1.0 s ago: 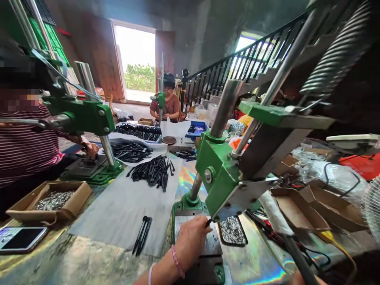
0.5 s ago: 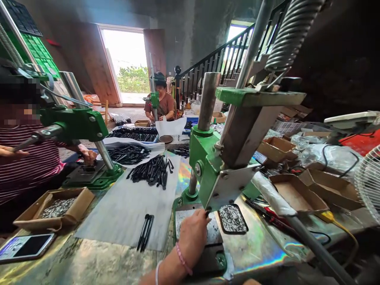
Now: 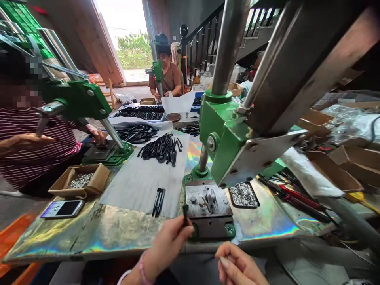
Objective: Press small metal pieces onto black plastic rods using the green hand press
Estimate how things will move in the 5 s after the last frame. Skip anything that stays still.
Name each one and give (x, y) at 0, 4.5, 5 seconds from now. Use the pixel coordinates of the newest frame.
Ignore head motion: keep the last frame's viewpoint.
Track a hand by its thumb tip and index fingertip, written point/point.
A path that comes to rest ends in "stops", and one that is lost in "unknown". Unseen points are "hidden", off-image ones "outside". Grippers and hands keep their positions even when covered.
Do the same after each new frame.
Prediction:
black plastic rod: (186, 217) (155, 201) (155, 201)

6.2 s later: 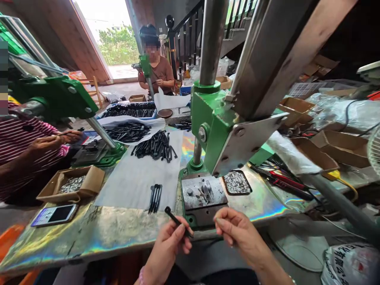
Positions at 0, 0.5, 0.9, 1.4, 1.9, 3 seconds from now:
black plastic rod: (178, 222) (182, 228) (181, 227) (180, 228) (185, 201) (207, 186)
small silver metal piece: (215, 220) (195, 242) (194, 242) (196, 240) (196, 211) hidden
left hand: (185, 225)/(188, 227) (185, 227)/(187, 228) (185, 228)/(187, 229) (187, 230)/(189, 231) (188, 200)/(190, 203) (211, 180)/(209, 186)
right hand: (217, 217)/(216, 223) (194, 240)/(197, 245) (193, 240)/(198, 246) (197, 237)/(197, 241) (211, 210)/(210, 218) (211, 210)/(210, 217)

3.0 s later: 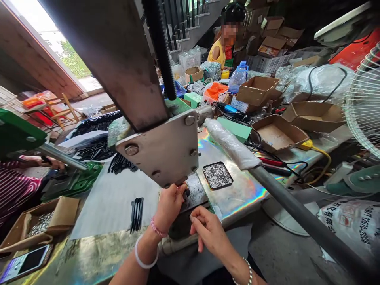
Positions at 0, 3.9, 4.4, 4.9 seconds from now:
black plastic rod: (183, 192) (128, 224) stops
left hand: (185, 185)/(186, 191) (128, 216)/(128, 213) (154, 161)/(154, 164) (147, 224)/(151, 225)

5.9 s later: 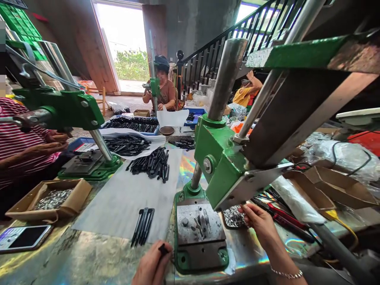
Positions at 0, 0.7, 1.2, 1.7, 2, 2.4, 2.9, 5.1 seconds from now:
black plastic rod: (163, 250) (177, 253) (177, 256) (178, 255) (178, 254) (178, 253) (188, 217) (213, 213)
small silver metal piece: (242, 207) (203, 253) (192, 265) (190, 264) (189, 258) (191, 257) (201, 227) hidden
left hand: (169, 254)/(173, 254) (183, 254)/(185, 254) (178, 256)/(182, 249) (177, 256)/(183, 249) (178, 256)/(183, 249) (182, 253)/(187, 250) (194, 217)/(194, 219) (214, 218)/(211, 218)
right hand: (242, 204)/(241, 208) (206, 252)/(206, 257) (195, 260)/(191, 262) (196, 262)/(190, 269) (196, 266)/(188, 264) (196, 261)/(194, 269) (215, 242)/(213, 247) unknown

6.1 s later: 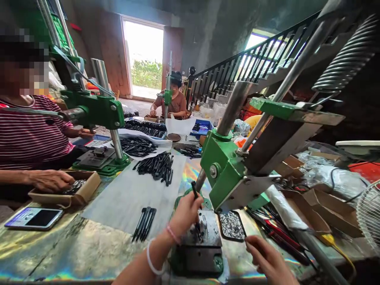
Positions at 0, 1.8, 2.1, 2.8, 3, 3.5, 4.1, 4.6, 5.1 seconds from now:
black plastic rod: (195, 196) hidden hidden (138, 224) stops
black plastic rod: hidden (173, 176) (161, 227) (166, 246) (173, 250) (175, 253) (176, 255) (194, 217) (206, 223)
small silver metal piece: hidden hidden hidden (191, 272) (186, 269) (186, 271) (190, 270) (204, 229) hidden
left hand: (203, 200)/(203, 206) (170, 181)/(171, 181) (163, 221)/(161, 224) (175, 251)/(176, 256) (177, 251)/(181, 257) (178, 251)/(183, 258) (181, 255)/(185, 261) (202, 221)/(201, 225) (209, 216)/(204, 226)

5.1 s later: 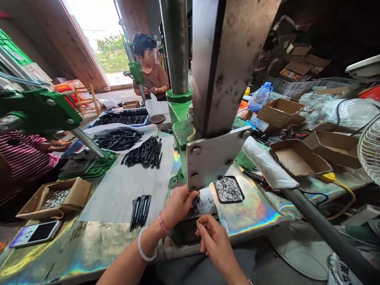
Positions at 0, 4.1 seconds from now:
black plastic rod: (195, 199) (126, 218)
left hand: (197, 191)/(193, 202) (130, 220)/(130, 215)

